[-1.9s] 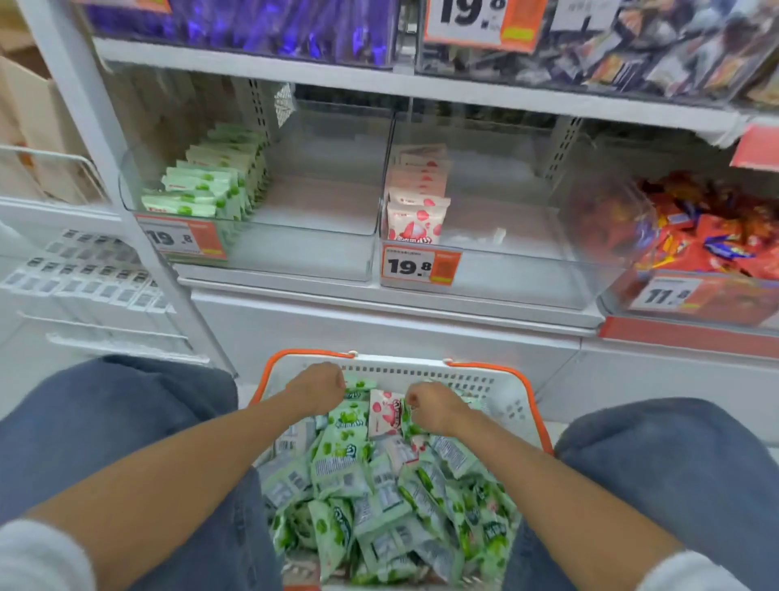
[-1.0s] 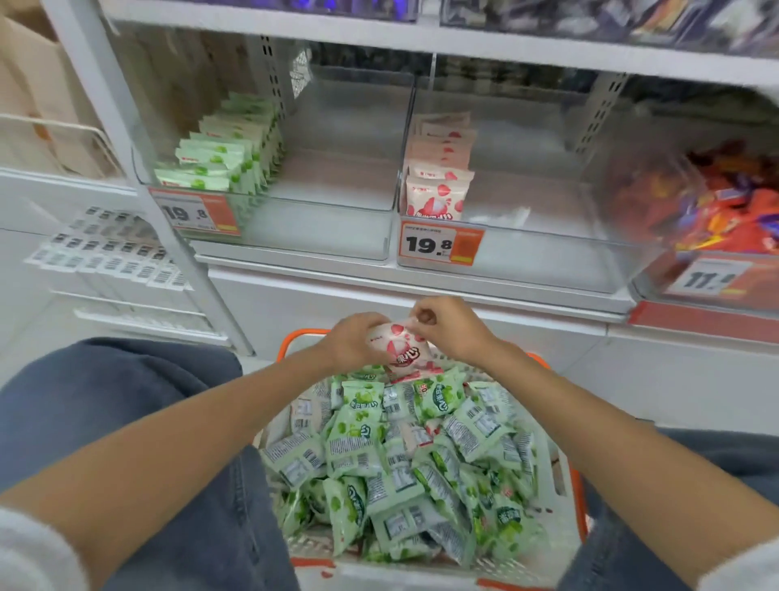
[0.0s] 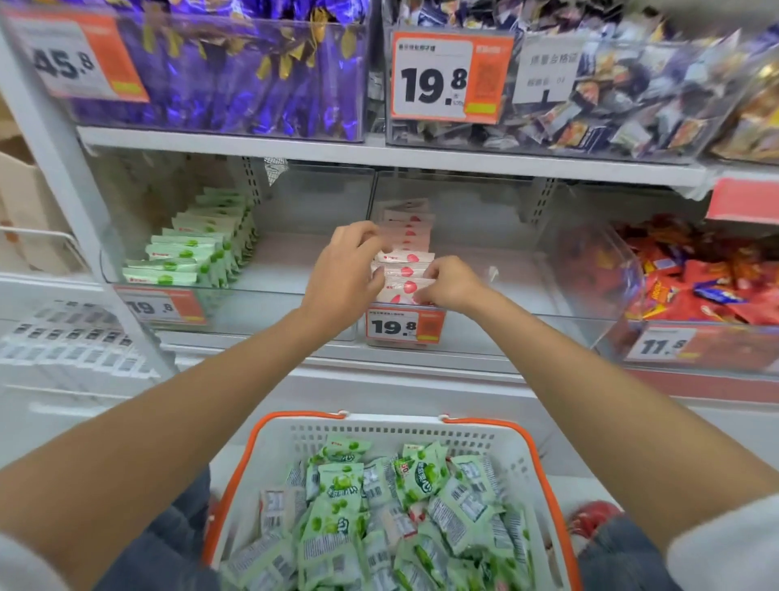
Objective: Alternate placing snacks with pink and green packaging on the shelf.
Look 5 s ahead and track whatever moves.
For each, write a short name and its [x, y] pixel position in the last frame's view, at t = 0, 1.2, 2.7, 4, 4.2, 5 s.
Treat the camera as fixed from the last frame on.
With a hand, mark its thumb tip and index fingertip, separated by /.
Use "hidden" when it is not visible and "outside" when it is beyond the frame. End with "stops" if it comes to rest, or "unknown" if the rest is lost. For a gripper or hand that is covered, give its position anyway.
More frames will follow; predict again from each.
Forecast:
pink snack packet: [397, 524] [390, 528] [408, 258] [400, 294] stops
left hand: [376, 270]/[384, 252] [327, 455]/[334, 455] [398, 234]/[382, 246] [378, 258]/[361, 267] [373, 255]/[355, 269] [359, 387]/[348, 399]
right hand: [413, 300]/[419, 292] [407, 518]/[403, 511] [417, 248]/[429, 250] [430, 243]/[411, 262] [415, 234]/[394, 258] [402, 390]/[403, 403]

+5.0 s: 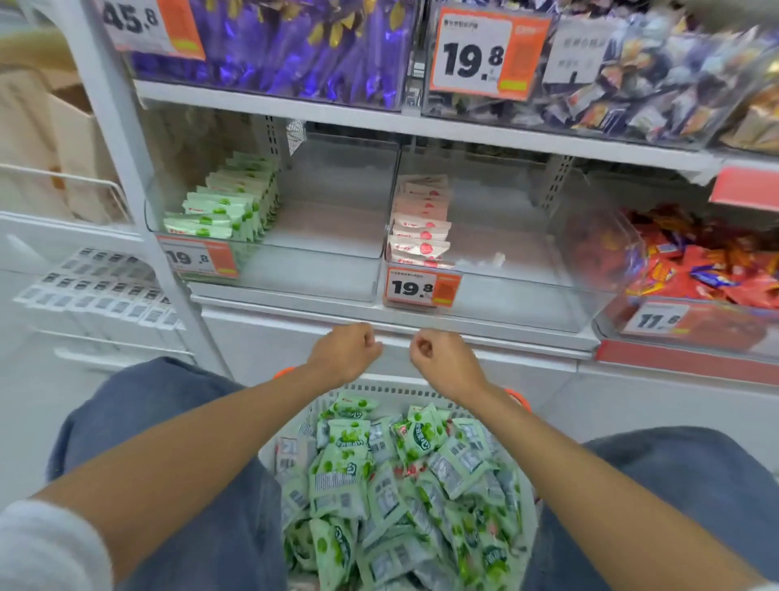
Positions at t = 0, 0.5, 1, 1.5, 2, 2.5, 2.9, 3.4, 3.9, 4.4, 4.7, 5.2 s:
green snack packet: [420, 434] [420, 434] [407, 427] [330, 327] [204, 193] [182, 208] [204, 222] [203, 225] [206, 228] [197, 226] hidden hidden
left hand: [376, 343]/[366, 354] [331, 433]/[327, 442] [345, 433]/[348, 431] [316, 345]/[318, 343] [206, 238]/[207, 209] [188, 212]/[199, 191] [199, 208]/[204, 213] [198, 217]/[203, 226] [210, 219]/[183, 243] [187, 212]/[186, 208] [224, 203]/[227, 181] [227, 209]/[219, 187]
right hand: [416, 348]/[416, 360] [427, 433]/[424, 417] [437, 428]/[419, 412] [341, 333]/[342, 305] [229, 193]/[227, 187] [201, 226]/[214, 230] [247, 234]/[237, 237] [232, 225]/[232, 226] [233, 224]/[230, 226] [206, 235]/[218, 237] [259, 172]/[265, 199] [273, 150]/[261, 185]

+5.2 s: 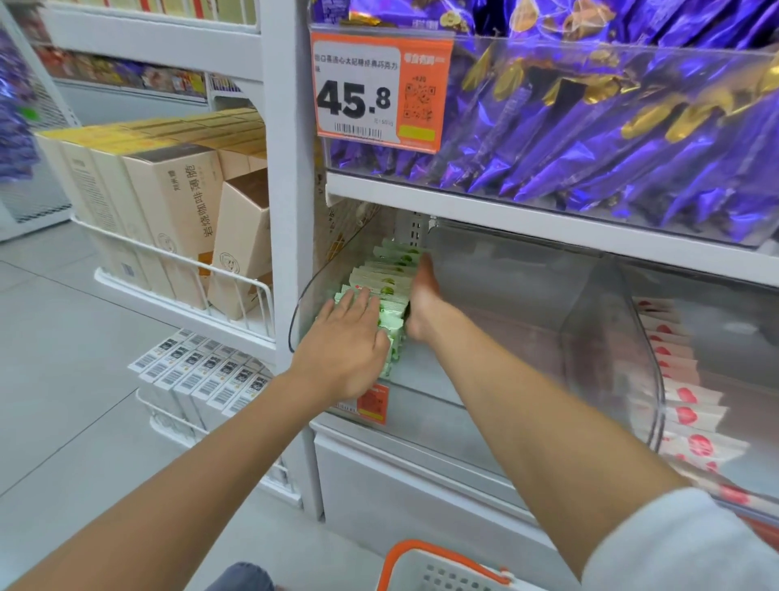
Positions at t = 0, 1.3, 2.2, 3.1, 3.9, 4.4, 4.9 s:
green snack packet: hidden outside outside [474, 279] [457, 280] [453, 281] [458, 273]
left hand: [383, 323]/[374, 289] outside [490, 571]/outside [429, 279]/[412, 254] [424, 279]/[408, 258] [424, 279]/[408, 257] [446, 307]/[439, 313]
right hand: [437, 244]/[403, 276] outside outside [473, 298]/[477, 288] [464, 291]/[472, 299] [452, 290]/[465, 307] [475, 332]/[485, 329]

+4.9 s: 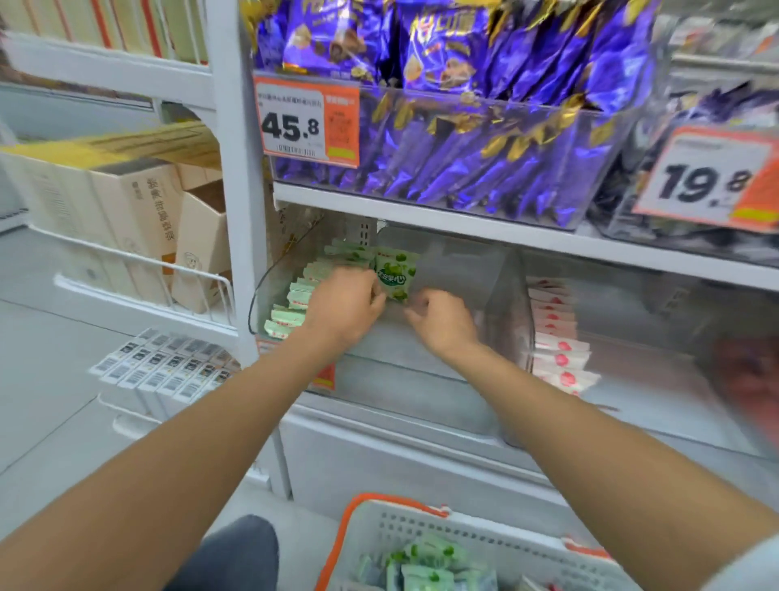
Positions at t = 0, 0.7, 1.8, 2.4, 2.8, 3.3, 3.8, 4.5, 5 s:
green snack packet: outside outside [449, 459] [410, 294] [397, 284] stops
left hand: [381, 291]/[376, 297] [389, 571]/[375, 587] [429, 403]/[411, 438] [387, 245]/[379, 282] [347, 270]/[342, 267] [347, 270]/[347, 272] [350, 270]/[347, 270] [395, 540]/[388, 539] outside
right hand: [408, 312]/[417, 310] outside [438, 442]/[444, 462] [412, 283]/[405, 298] [397, 283]/[406, 287] [392, 284]/[411, 290] [399, 298]/[416, 306] [487, 569]/[480, 575] outside

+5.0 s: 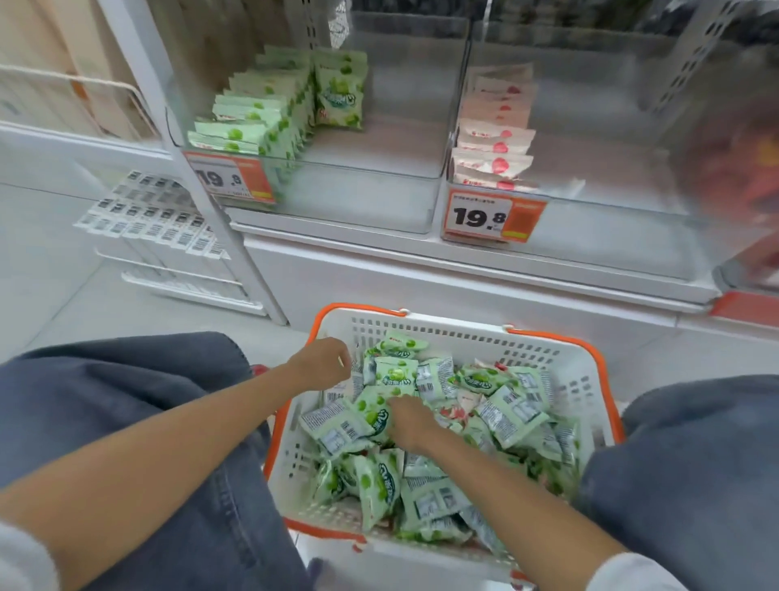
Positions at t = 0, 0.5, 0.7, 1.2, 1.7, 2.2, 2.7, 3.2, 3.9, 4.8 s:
green snack packet: [377, 412] [392, 363] [387, 324] [358, 237] [332, 82] [336, 95] [340, 90] [337, 96] [331, 93] [331, 93]
left hand: [346, 366]/[347, 368] [357, 334]/[343, 361] [375, 306]/[359, 347] [351, 204]/[335, 244] [298, 31]/[285, 80] [286, 85]/[280, 95] [285, 83]/[279, 91] [284, 82]/[277, 91] [359, 221]/[359, 225] [378, 389]/[385, 374]
right hand: [397, 429]/[391, 413] [395, 370]/[402, 381] [400, 320]/[396, 316] [374, 245]/[372, 243] [347, 104]/[353, 99] [346, 109]/[373, 92] [334, 107]/[371, 99] [327, 114]/[364, 107] [401, 207]/[396, 200] [426, 405]/[434, 420]

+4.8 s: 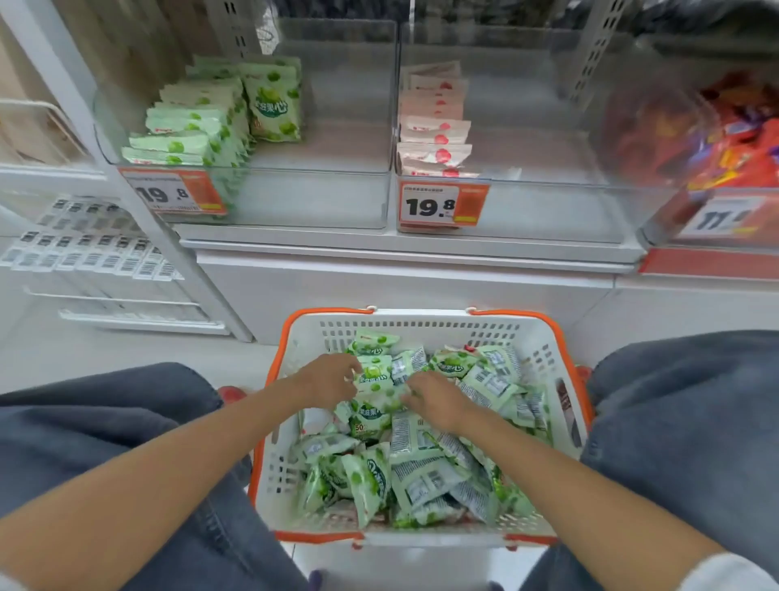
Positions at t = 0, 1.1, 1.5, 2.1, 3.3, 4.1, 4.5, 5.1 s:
green snack packet: [379, 390] [313, 217] [288, 114] [278, 124] [270, 117] [270, 117] [270, 117] hidden
green snack packet: [366, 418] [366, 418] [366, 418] [366, 418] [366, 418] [355, 309] [308, 208] [273, 108]
left hand: [356, 387]/[361, 372] [284, 158]/[267, 216] [212, 108]/[197, 117] [212, 106]/[206, 119] [310, 365]/[313, 371] [371, 350]/[362, 309] [328, 256]/[319, 219] [223, 49]/[221, 104]
right hand: [404, 395]/[414, 408] [313, 227]/[316, 220] [280, 115]/[294, 113] [273, 125]/[297, 117] [388, 402]/[389, 366] [355, 311]/[363, 310] [311, 209]/[318, 188] [288, 112]/[285, 109]

